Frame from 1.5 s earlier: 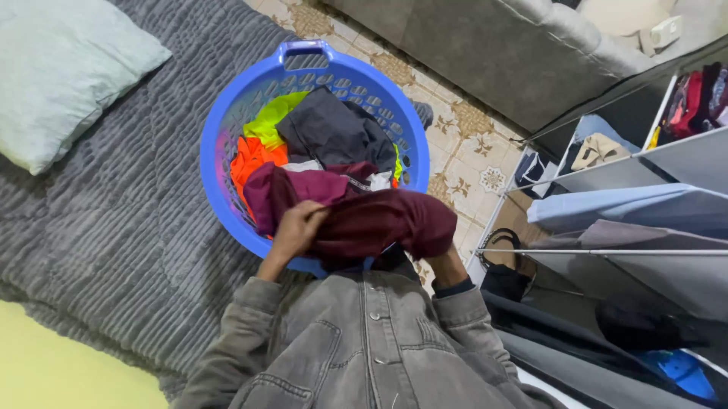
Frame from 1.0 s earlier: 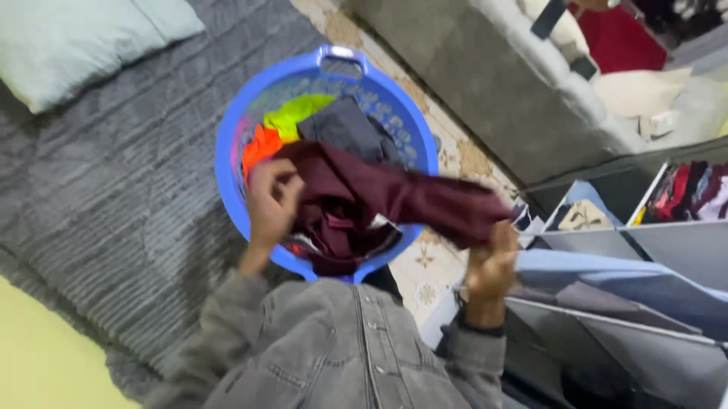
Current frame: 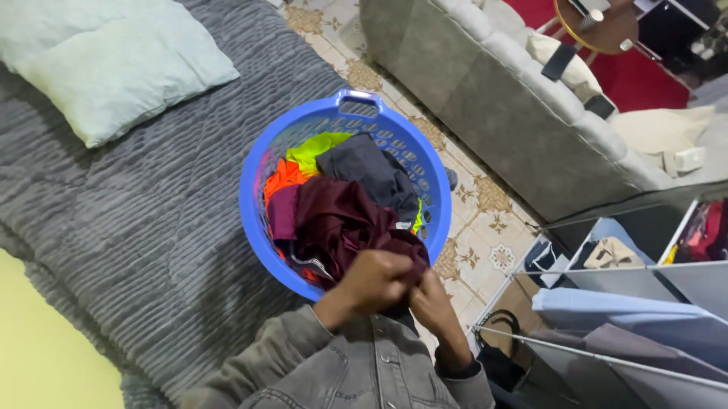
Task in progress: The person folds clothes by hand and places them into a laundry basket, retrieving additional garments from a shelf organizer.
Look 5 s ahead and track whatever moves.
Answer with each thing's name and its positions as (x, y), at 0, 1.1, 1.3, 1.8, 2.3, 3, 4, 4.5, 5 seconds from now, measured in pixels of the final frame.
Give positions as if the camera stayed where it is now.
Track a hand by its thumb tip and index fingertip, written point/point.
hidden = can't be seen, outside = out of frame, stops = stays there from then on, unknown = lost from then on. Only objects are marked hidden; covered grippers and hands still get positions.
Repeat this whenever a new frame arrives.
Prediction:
maroon garment: (341, 231) (368, 250) (364, 251) (357, 250) (368, 241) (354, 228) (346, 215) (359, 219) (363, 219)
left hand: (411, 275)/(400, 275) (350, 238)/(381, 260) (361, 231)/(379, 231) (375, 243)/(388, 251) (276, 205)/(291, 204) (370, 205)/(378, 229) (397, 238)/(400, 232) (414, 268)/(406, 263) (406, 251)/(423, 281)
right hand: (409, 276)/(404, 260) (424, 288)/(423, 270) (401, 293)/(402, 272) (400, 289)/(392, 283) (513, 263)/(503, 273) (412, 253)/(409, 267) (401, 259)/(396, 259) (417, 249)/(410, 239) (434, 254)/(419, 242)

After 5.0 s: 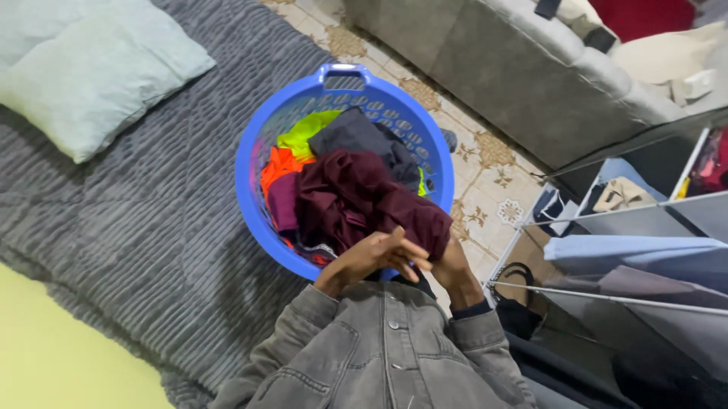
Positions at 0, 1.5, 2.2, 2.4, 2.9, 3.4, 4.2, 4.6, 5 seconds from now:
maroon garment: (353, 204) (299, 223) (300, 223) (316, 200) (367, 230) (358, 229) (350, 216) (347, 220) (329, 217)
left hand: (398, 232)/(421, 258) (192, 237)/(205, 223) (271, 246)/(274, 248) (250, 253)/(252, 252) (371, 263)/(362, 223) (340, 217)/(345, 219) (339, 196)/(346, 202) (328, 212)/(337, 217) (251, 209)/(257, 209)
right hand: (432, 226)/(416, 217) (421, 215)/(413, 215) (366, 229)/(365, 227) (412, 183)/(399, 173) (444, 222)/(433, 214) (437, 207)/(428, 204) (411, 224)/(402, 226) (409, 234)/(409, 230) (420, 218)/(416, 215)

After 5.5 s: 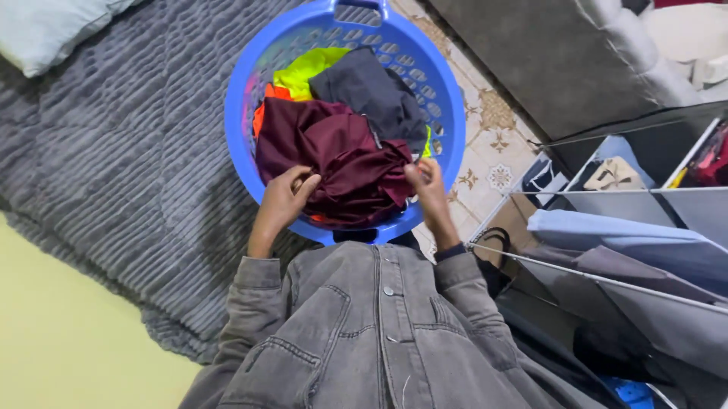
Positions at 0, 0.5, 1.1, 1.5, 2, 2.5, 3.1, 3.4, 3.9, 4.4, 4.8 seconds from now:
maroon garment: (336, 159) (349, 149) (339, 152) (335, 145) (376, 154) (381, 175) (401, 137) (361, 160) (356, 173) (395, 158) (376, 167)
left hand: (319, 179)/(312, 173) (267, 150)/(271, 142) (292, 141)/(288, 124) (350, 163)/(347, 154) (332, 167)/(331, 165) (385, 166)/(374, 158) (310, 115)/(308, 115) (363, 153)/(352, 164) (414, 227)/(393, 225) (372, 175)/(367, 184) (368, 168)/(360, 173)
right hand: (414, 170)/(421, 159) (455, 157)/(442, 147) (457, 161)/(434, 154) (383, 186)/(368, 183) (464, 173)/(456, 159) (468, 192)/(451, 173) (515, 146)/(515, 135) (406, 174)/(402, 173) (379, 228)/(378, 236) (486, 171)/(487, 172) (442, 178)/(443, 171)

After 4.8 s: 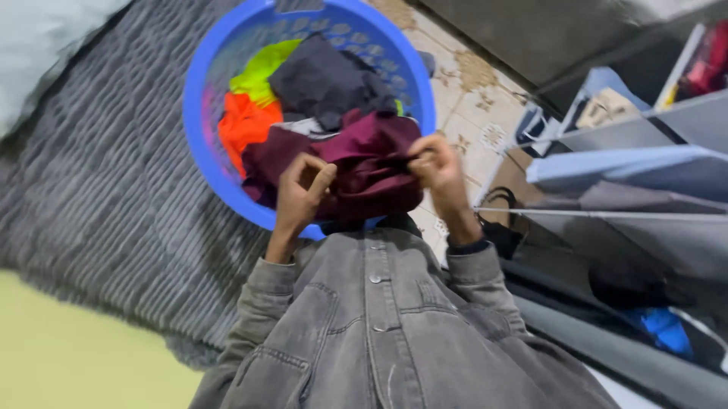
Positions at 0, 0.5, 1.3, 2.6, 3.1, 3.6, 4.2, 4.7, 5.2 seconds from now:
maroon garment: (347, 168) (333, 163) (336, 162) (368, 184) (318, 165) (308, 163) (332, 156) (324, 157) (323, 161)
left hand: (339, 172)/(333, 179) (369, 186)/(352, 167) (378, 176)/(366, 183) (342, 176)/(338, 158) (213, 146)/(217, 153) (346, 174)/(341, 181) (369, 189)/(353, 185) (368, 194)/(356, 201) (390, 217)/(376, 215)
right hand: (416, 161)/(415, 154) (397, 175)/(395, 166) (406, 152)/(402, 151) (397, 180)/(391, 168) (517, 127)/(506, 116) (409, 150)/(404, 172) (442, 146)/(437, 158) (391, 174)/(386, 176) (384, 201)/(384, 181)

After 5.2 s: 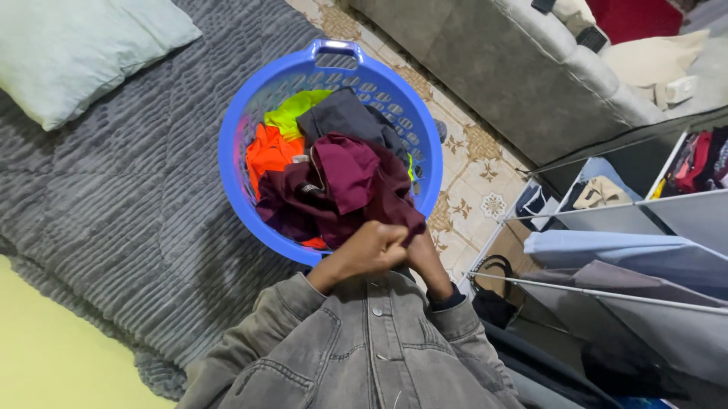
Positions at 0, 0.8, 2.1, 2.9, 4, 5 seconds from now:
maroon garment: (341, 193) (357, 199) (359, 183) (343, 178) (338, 179) (335, 182)
left hand: (400, 247)/(387, 245) (349, 193)/(354, 234) (287, 151)/(313, 145) (408, 216)/(403, 202) (410, 224)/(393, 232) (269, 162)/(297, 167)
right hand: (389, 238)/(391, 220) (398, 233)/(395, 223) (481, 206)/(477, 202) (416, 209)/(417, 222) (409, 225)/(411, 221) (448, 204)/(426, 180)

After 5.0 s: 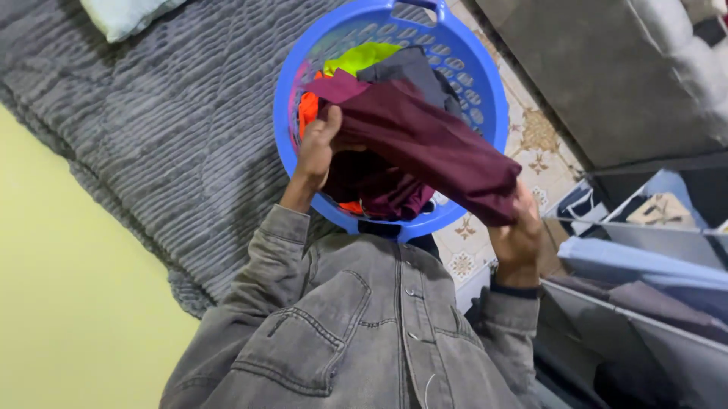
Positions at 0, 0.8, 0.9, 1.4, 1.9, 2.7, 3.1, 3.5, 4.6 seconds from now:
maroon garment: (398, 148) (385, 153) (386, 154) (384, 156) (403, 158) (417, 148) (398, 146) (394, 143) (388, 153)
left hand: (336, 111)/(362, 122) (398, 173)/(405, 214) (404, 180)/(406, 217) (421, 199)/(392, 217) (392, 154)/(413, 178) (443, 176)/(430, 200) (437, 199)/(429, 193) (428, 187)/(410, 183) (304, 121)/(324, 109)
right hand: (514, 201)/(495, 169) (433, 207)/(421, 205) (432, 206)/(428, 206) (423, 217)/(426, 214) (453, 219)/(445, 208) (515, 199)/(506, 195) (504, 211)/(500, 210) (516, 203)/(507, 192) (499, 221)/(495, 195)

